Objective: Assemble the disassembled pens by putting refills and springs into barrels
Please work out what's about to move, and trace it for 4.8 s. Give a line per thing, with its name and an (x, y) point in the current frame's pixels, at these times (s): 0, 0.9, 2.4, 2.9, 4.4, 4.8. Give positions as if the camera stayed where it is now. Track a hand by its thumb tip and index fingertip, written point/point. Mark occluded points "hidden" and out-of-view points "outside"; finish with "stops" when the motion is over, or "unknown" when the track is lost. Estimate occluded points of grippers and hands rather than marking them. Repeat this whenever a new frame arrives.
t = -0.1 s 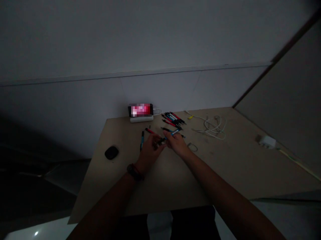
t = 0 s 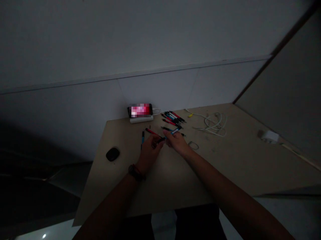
blue pen barrel with black clicker: (173, 133) (173, 132) (182, 130) (181, 131) (187, 128) (186, 128)
black pen grip section: (160, 140) (162, 140) (157, 136) (158, 136) (157, 137) (153, 138)
left hand: (164, 142)/(161, 141) (161, 139)/(162, 149) (161, 137)/(157, 137) (162, 138)/(158, 137) (162, 138)/(157, 137) (157, 142)/(150, 139)
right hand: (164, 130)/(168, 143) (164, 130)/(168, 142) (172, 124)/(172, 128) (171, 125)/(171, 128) (176, 121)/(174, 124) (175, 121)/(174, 124)

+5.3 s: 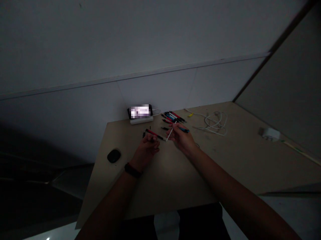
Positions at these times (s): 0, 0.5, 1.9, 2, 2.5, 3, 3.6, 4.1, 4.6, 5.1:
blue pen barrel with black clicker: (184, 129) (183, 130) (194, 127) (191, 127) (174, 131) (165, 129) (157, 127) hidden hidden hidden
black pen grip section: (153, 140) (155, 141) (140, 133) (139, 130) (150, 135) (149, 137) (148, 133) (153, 132) stops
white pen refill: (172, 131) (171, 131) (185, 125) (185, 124) (169, 126) (162, 125) (154, 124) (160, 124) stops
left hand: (157, 145)/(149, 142) (160, 145)/(152, 143) (145, 133)/(144, 132) (142, 131)/(141, 130) (153, 135)/(151, 136) (152, 134)/(152, 138) (151, 133)/(149, 137) (155, 134)/(157, 135) stops
right hand: (172, 124)/(171, 126) (172, 124)/(170, 127) (185, 118)/(184, 123) (182, 119)/(182, 124) (164, 129)/(166, 132) (150, 129)/(152, 128) (155, 129)/(156, 129) (157, 123)/(164, 132) (158, 124)/(165, 132) (158, 125)/(161, 129)

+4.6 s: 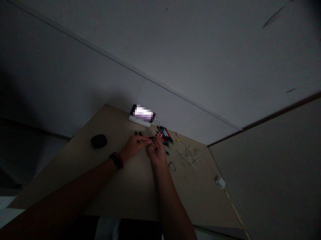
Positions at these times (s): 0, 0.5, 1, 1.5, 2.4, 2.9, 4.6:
blue pen barrel with black clicker: hidden hidden (175, 146) (171, 145) (164, 144) (168, 139) (155, 142)
black pen grip section: (150, 138) (149, 137) (151, 143) (148, 142) (146, 140) (145, 137) (144, 144)
white pen refill: (159, 135) (159, 136) (168, 140) (164, 138) (155, 137) (156, 136) hidden
left hand: (151, 142)/(152, 142) (151, 141)/(151, 141) (150, 146)/(148, 147) (151, 145)/(149, 143) (151, 142)/(149, 140) (148, 140)/(148, 136) (151, 145)/(152, 145)
right hand: (157, 133)/(158, 143) (157, 134)/(157, 139) (171, 134)/(170, 132) (166, 134)/(164, 131) (160, 135)/(157, 137) (174, 135)/(165, 135) (154, 134)/(143, 133)

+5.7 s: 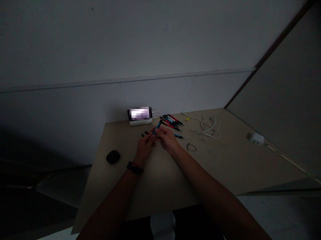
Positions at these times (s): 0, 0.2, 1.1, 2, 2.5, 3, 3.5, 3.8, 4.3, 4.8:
blue pen barrel with black clicker: (157, 128) (159, 128) (157, 126) (155, 126) (157, 126) (158, 128) (158, 128) (158, 129) (166, 133) (162, 136)
black pen grip section: (150, 137) (151, 137) (153, 136) (153, 137) (152, 137) (151, 138) (150, 138) (150, 140) (165, 140) hidden
blue pen with black grip: (143, 136) (143, 136) (143, 136) (143, 136) (143, 136) (143, 136) (143, 136) (143, 136) (143, 136) (150, 144)
left hand: (155, 135)/(158, 140) (157, 136)/(158, 139) (154, 134)/(158, 140) (152, 133)/(157, 143) (155, 135)/(158, 142) (156, 138)/(157, 142) (156, 137)/(157, 138) (157, 139)/(157, 140) (139, 136)/(142, 133) (149, 143)/(151, 139)

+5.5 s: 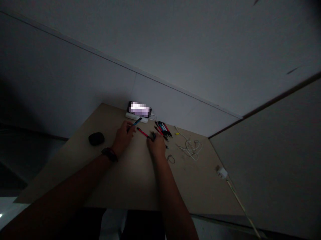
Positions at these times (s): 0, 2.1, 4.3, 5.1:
blue pen barrel with black clicker: (153, 136) (157, 134) (161, 141) (149, 136)
blue pen with black grip: (135, 124) (128, 128) (131, 129) (148, 137)
red pen with black grip: (145, 134) (131, 133) (133, 134) (147, 137)
blue pen with black grip: hidden (150, 132) (158, 132) (158, 133)
left hand: (135, 127)/(134, 125) (137, 128)/(137, 130) (138, 127)/(140, 129) (144, 143)/(148, 140)
right hand: (149, 139)/(152, 134) (152, 131)/(151, 130) (161, 131)/(161, 131) (141, 132)/(140, 131)

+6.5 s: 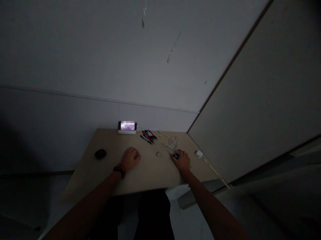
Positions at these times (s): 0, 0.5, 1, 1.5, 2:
blue pen barrel with black clicker: (176, 155) (175, 159) (175, 160) (176, 163) (178, 162)
blue pen with black grip: (177, 155) (177, 157) (180, 161) stops
red pen with black grip: (178, 154) (179, 156) (183, 160) stops
left hand: (139, 155)/(139, 156) (131, 170)/(134, 170) (128, 176)/(132, 174) (129, 177)/(133, 170) (139, 170)/(142, 159)
right hand: (173, 155)/(179, 151) (173, 158)/(176, 155) (174, 163)/(173, 162) (172, 164)/(172, 165) (151, 160)/(150, 155)

